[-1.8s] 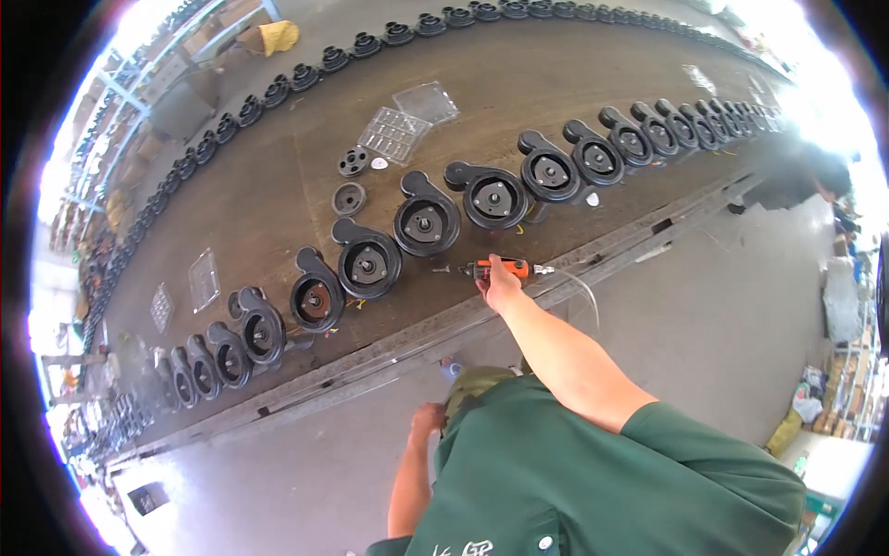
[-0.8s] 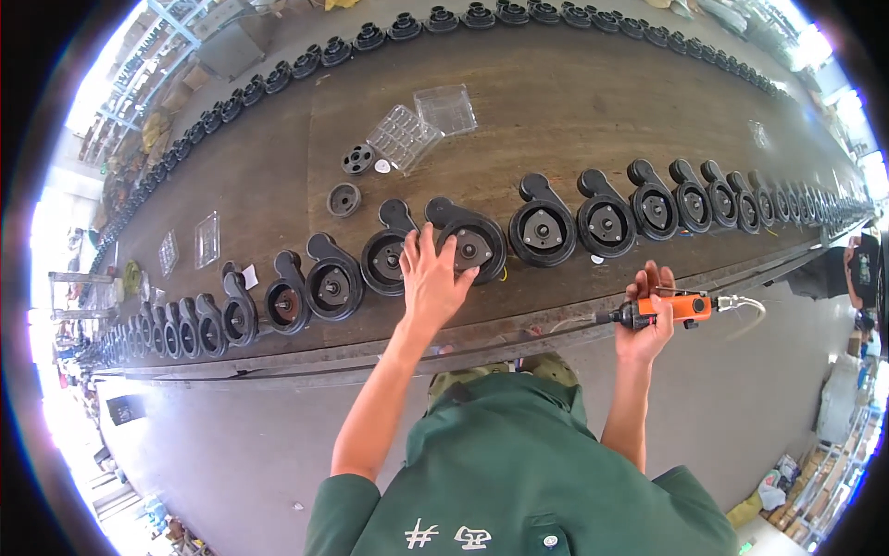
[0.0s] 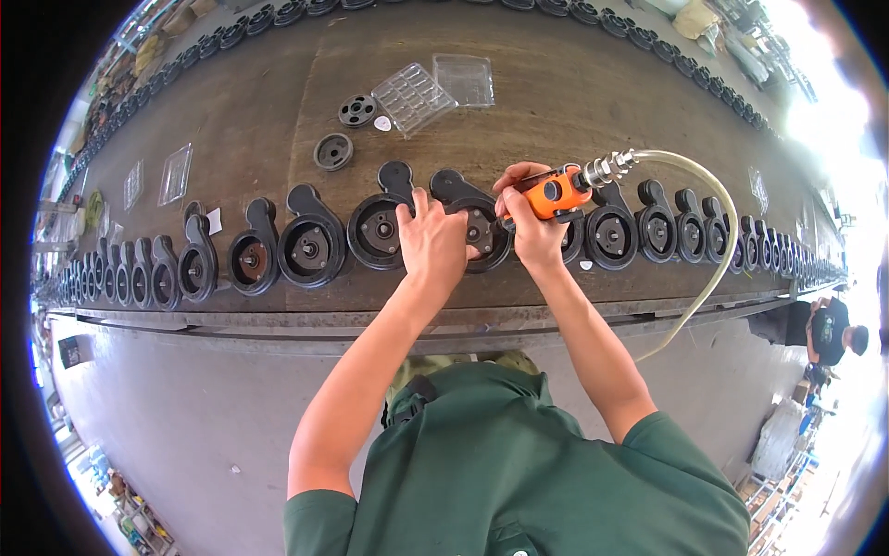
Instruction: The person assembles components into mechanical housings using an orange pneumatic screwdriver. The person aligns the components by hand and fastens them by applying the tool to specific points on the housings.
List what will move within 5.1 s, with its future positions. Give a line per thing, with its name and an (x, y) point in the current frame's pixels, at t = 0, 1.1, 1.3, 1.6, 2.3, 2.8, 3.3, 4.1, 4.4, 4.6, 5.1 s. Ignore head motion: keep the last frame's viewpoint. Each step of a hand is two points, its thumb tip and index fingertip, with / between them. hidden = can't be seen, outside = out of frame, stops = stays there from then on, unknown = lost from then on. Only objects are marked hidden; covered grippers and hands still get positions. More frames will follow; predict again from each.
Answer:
orange pneumatic screwdriver: (553, 193) (538, 169) (543, 169) (536, 168) (462, 160) (453, 166) (543, 174) (548, 202) (550, 212) (543, 218) (535, 226)
left hand: (470, 251)/(460, 220) (465, 248)/(453, 234) (466, 249)/(455, 230) (468, 251)/(455, 230) (435, 233)/(424, 193) (429, 237)/(421, 199) (461, 252)/(453, 231) (468, 251)/(457, 227) stops
right hand: (507, 189)/(512, 173) (498, 168)/(502, 149) (502, 169)/(505, 151) (494, 172)/(498, 154) (438, 176)/(446, 156) (426, 180)/(432, 164) (494, 176)/(499, 155) unknown

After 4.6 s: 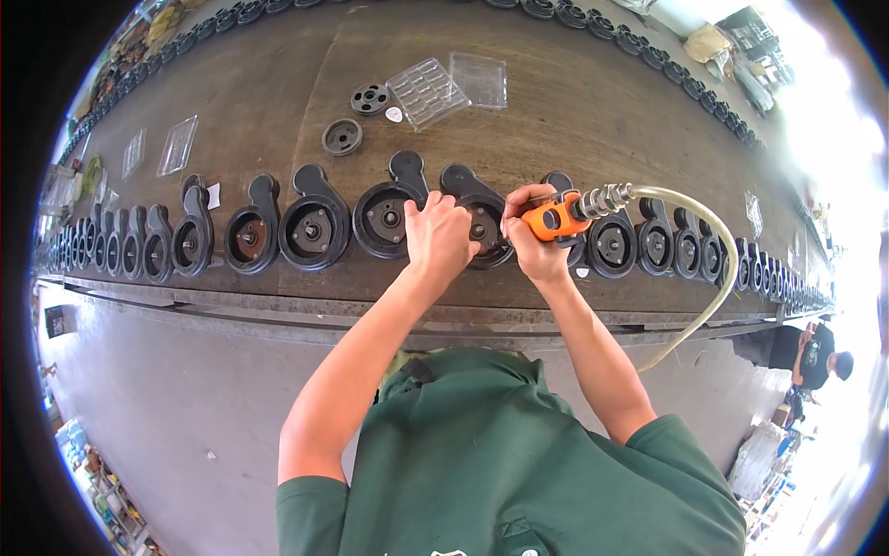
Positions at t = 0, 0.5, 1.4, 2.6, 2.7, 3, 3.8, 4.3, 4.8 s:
orange pneumatic screwdriver: (553, 220) (545, 226) (555, 185) (530, 163) (532, 161) (529, 163) (525, 196) (514, 195) (506, 200)
left hand: (475, 248)/(464, 223) (472, 245)/(465, 223) (476, 277)/(455, 270) unknown
right hand: (507, 219)/(514, 201) (501, 224)/(507, 206) (510, 179)/(518, 158) (497, 171)/(499, 154) (500, 170)/(502, 153) (491, 168)/(494, 147) (474, 204)/(479, 181) (469, 204)/(472, 184) (459, 213)/(462, 192)

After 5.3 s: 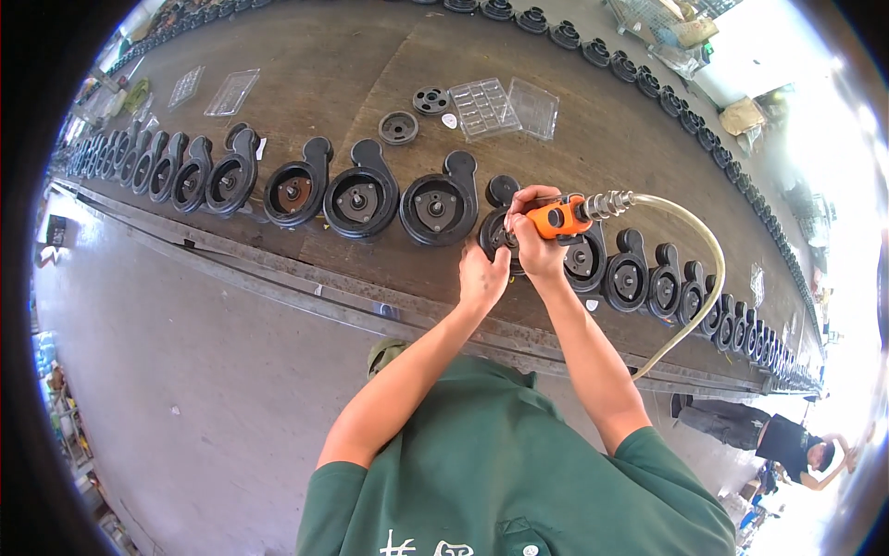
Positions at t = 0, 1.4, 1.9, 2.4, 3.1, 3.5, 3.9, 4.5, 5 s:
orange pneumatic screwdriver: (558, 218) (552, 224) (578, 223) (595, 239) (583, 249) (591, 225) (587, 202) (579, 199) (582, 191)
left hand: (503, 251)/(482, 232) (500, 246)/(487, 241) (504, 251)/(485, 238) (503, 249)/(486, 238) (501, 252)/(483, 237) (516, 255)/(492, 237) (519, 259)/(495, 241) (518, 259)/(492, 241) (512, 253)/(494, 248)
right hand: (515, 216)/(523, 197) (508, 218)/(515, 200) (531, 216)/(539, 196) (555, 230)/(566, 212) (545, 239)/(553, 224) (553, 223)/(559, 199) (550, 192)/(560, 175) (540, 196)/(545, 178) (543, 185)/(551, 162)

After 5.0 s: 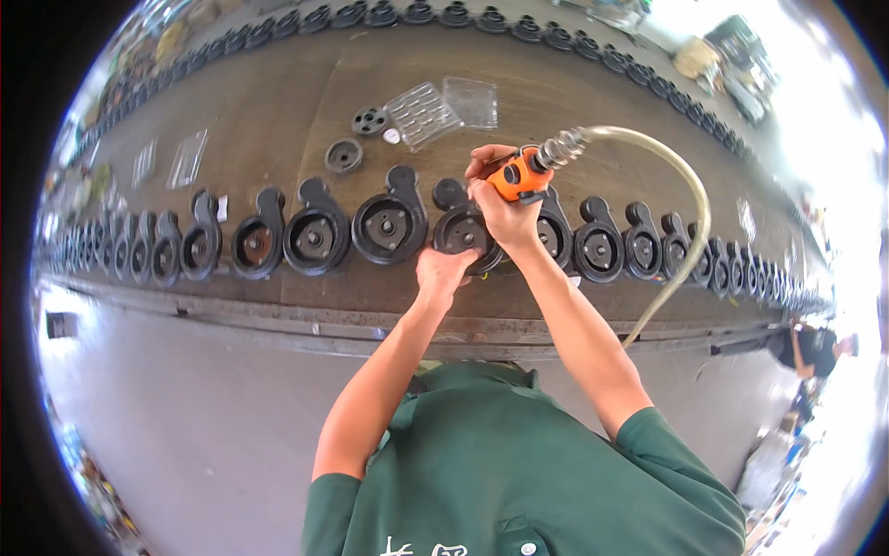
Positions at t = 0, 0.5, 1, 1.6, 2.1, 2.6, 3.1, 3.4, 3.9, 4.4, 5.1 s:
orange pneumatic screwdriver: (518, 175) (662, 272) (648, 249) (613, 224) (618, 207) (611, 205) (598, 191) (597, 191) (600, 193) (615, 232) (609, 234)
left hand: (477, 250)/(460, 249) (521, 250)/(529, 222) (525, 255)/(524, 223) (519, 258)/(522, 232) (520, 254)/(517, 238) (523, 256)/(517, 238) (524, 254)/(517, 236) (523, 250)/(518, 235) stops
right hand: (478, 180)/(479, 155) (633, 249)/(648, 235) (618, 232)/(633, 217) (579, 216)/(589, 202) (585, 195)/(594, 183) (579, 197)/(586, 186) (564, 187)/(568, 179) (566, 188)/(570, 180) (566, 190)/(571, 183) (579, 226)/(585, 211) (572, 230)/(579, 217)

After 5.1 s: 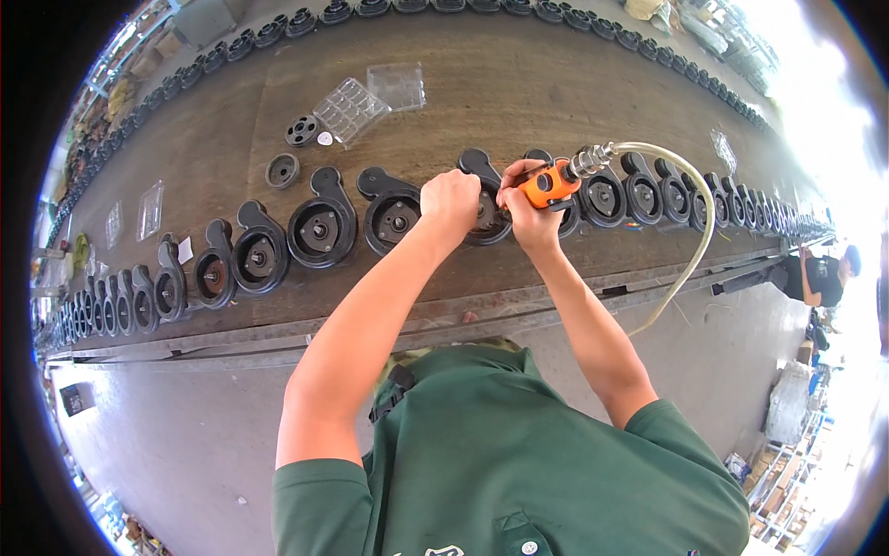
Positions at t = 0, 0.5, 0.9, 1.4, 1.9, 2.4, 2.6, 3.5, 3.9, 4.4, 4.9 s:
orange pneumatic screwdriver: (549, 185) (549, 185) (523, 161) (526, 161) (525, 161) (525, 163) (519, 163) (525, 163) (524, 163) (488, 162) (488, 158)
left hand: (465, 217)/(463, 201) (471, 227)/(463, 209) (484, 234)/(467, 244) (478, 225)/(466, 236) (477, 226)/(466, 231) (478, 227)/(464, 232) (474, 224)/(460, 233) (478, 227)/(462, 230) (478, 227)/(456, 225) (474, 221)/(457, 221) (472, 219)/(462, 221)
right hand: (506, 189)/(510, 174) (502, 184)/(508, 167) (482, 164)/(484, 150) (486, 165)/(488, 148) (482, 167)/(486, 147) (482, 168)/(487, 149) (478, 168)/(483, 151) (482, 166)/(487, 150) (481, 166)/(486, 152) (451, 175)/(451, 163) (453, 172)/(453, 160)

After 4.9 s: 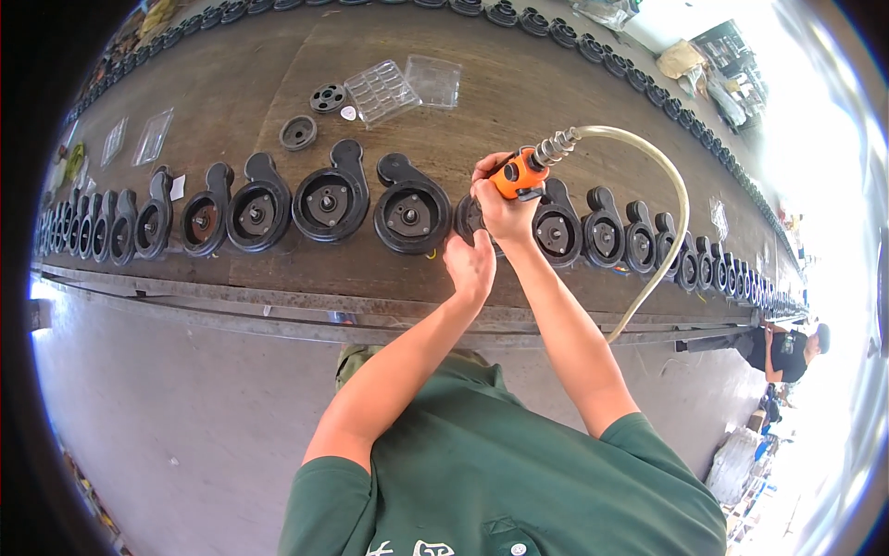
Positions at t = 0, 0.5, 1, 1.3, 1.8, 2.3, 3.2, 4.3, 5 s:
orange pneumatic screwdriver: (517, 175) (557, 199) (573, 219) (565, 219) (553, 226) (555, 217) (575, 183) (550, 172) (654, 290)
left hand: (476, 230)/(464, 229) (477, 231)/(469, 229) (478, 231)/(473, 230) (477, 231)/(474, 230) (478, 235)/(474, 230) (481, 234)/(478, 228) (491, 238)/(476, 229) (491, 236)/(472, 221) (526, 269)/(524, 270)
right hand: (479, 179)/(482, 168) (512, 193)/(522, 177) (532, 210)/(542, 195) (526, 211)/(535, 196) (514, 223)/(520, 207) (518, 213)/(526, 195) (534, 177)/(543, 161) (515, 174)/(521, 162) (623, 263)/(641, 248)

